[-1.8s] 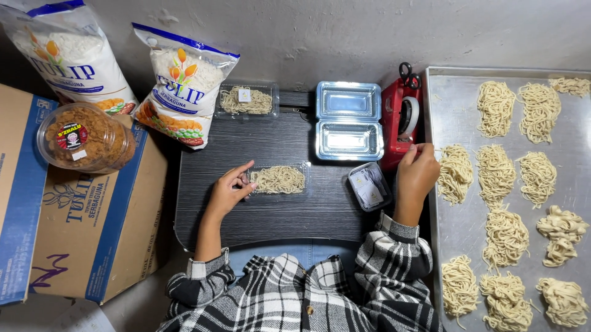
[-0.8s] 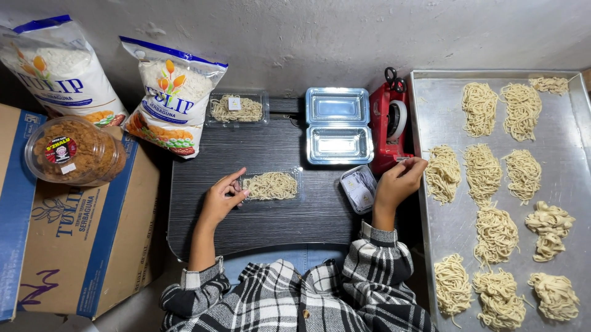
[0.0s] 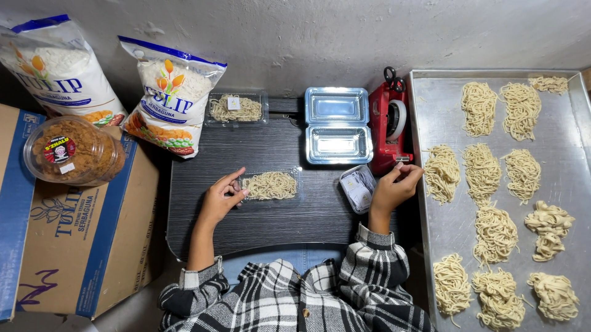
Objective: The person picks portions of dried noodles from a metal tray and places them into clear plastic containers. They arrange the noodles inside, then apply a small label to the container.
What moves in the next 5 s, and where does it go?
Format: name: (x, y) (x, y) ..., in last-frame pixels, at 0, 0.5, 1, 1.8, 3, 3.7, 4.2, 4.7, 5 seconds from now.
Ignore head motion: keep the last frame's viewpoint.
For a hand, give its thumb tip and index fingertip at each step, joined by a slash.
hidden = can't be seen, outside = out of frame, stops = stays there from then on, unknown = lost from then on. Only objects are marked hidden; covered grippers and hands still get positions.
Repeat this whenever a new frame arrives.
piece of clear tape: (404, 166) (402, 166) (400, 170) (291, 206) (284, 206) (283, 205) (284, 205) (284, 208) (276, 216)
right hand: (403, 166)/(403, 169) (401, 164)/(402, 172) (399, 168)/(402, 173) (288, 209)/(298, 203) (277, 207)/(292, 205) (275, 207)/(290, 204) (275, 206)/(290, 203) (277, 209)/(290, 206) (276, 219)/(275, 215)

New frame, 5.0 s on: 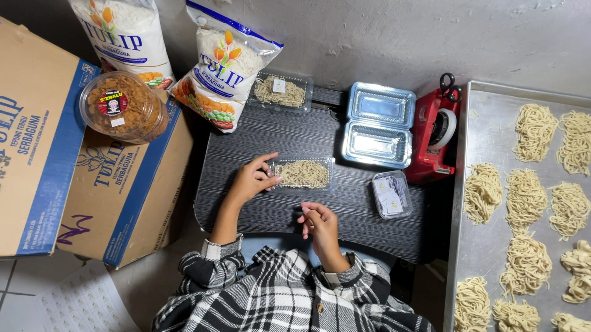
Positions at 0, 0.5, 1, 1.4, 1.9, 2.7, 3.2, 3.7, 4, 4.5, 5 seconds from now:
piece of clear tape: (304, 206) (302, 199) stops
right hand: (304, 209)/(303, 205) (305, 203)/(301, 197) (307, 200)/(302, 196) (305, 196)/(302, 194) (302, 198)/(300, 195) (308, 195)/(302, 193) (303, 195)/(301, 195) (304, 194)/(301, 193) (311, 189)/(302, 190) (302, 195)/(301, 192) (302, 196)/(301, 194)

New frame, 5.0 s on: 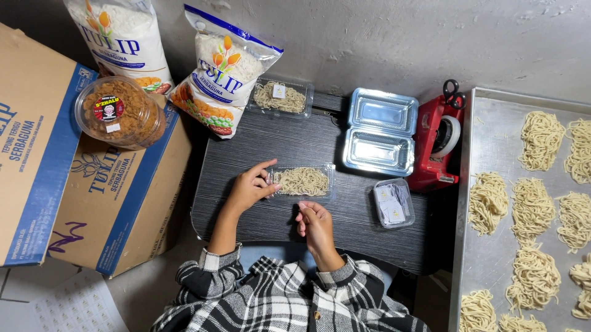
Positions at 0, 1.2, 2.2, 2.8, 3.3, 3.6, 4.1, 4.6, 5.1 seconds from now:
right hand: (301, 205)/(300, 203) (302, 207)/(300, 204) (303, 203)/(302, 200) (393, 208)/(390, 198) (446, 177)/(443, 177) (444, 177)/(446, 177) (446, 173)/(449, 174) (451, 176)/(456, 173) (451, 173)/(467, 166)

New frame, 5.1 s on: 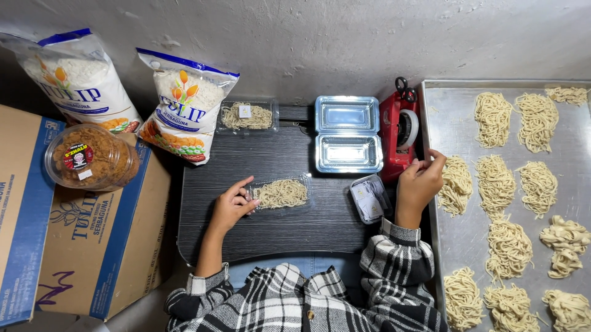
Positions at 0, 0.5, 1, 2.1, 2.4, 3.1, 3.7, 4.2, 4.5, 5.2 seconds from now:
right hand: (416, 162)/(428, 153) (416, 167)/(422, 164) (417, 174)/(416, 175) (418, 178)/(413, 187) (413, 181)/(411, 189) (412, 183)/(414, 176) (407, 178)/(406, 176) (416, 177)/(411, 178) (417, 171)/(412, 171) (413, 178)/(408, 178)

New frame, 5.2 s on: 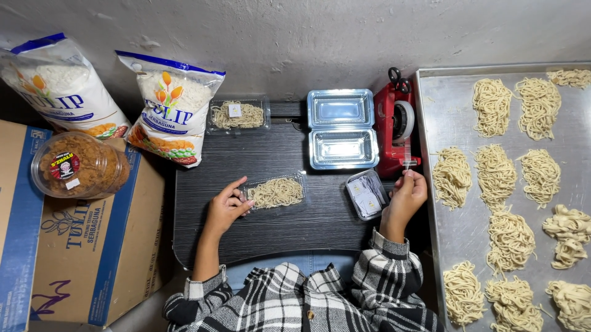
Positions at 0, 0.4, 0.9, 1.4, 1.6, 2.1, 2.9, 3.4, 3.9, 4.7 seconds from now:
piece of clear tape: (407, 166) (406, 166) (406, 166) (406, 168) (407, 169) (405, 174) (292, 201) stops
left hand: (252, 204)/(244, 179) (252, 204)/(244, 179) (252, 204)/(244, 179) (252, 204)/(244, 179) (252, 204)/(244, 179) (251, 205)/(244, 179) (252, 203)/(250, 189) (289, 198)/(290, 193) (289, 202)/(284, 200) (289, 203)/(286, 197)
right hand: (410, 171)/(405, 172) (406, 170)/(403, 172) (406, 166)/(403, 170) (406, 168)/(403, 170) (406, 168)/(404, 170) (407, 177)/(406, 175) (290, 206)/(291, 200) stops

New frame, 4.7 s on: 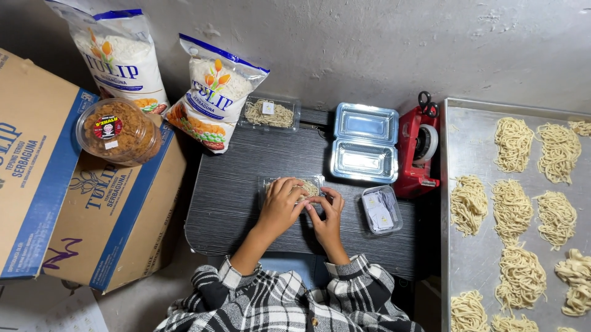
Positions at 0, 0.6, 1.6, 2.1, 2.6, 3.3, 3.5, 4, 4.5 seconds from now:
piece of clear tape: (307, 201) (305, 204) (258, 189) stops
left hand: (306, 203)/(304, 196) (304, 206)/(300, 206) (258, 190)/(247, 188) stops

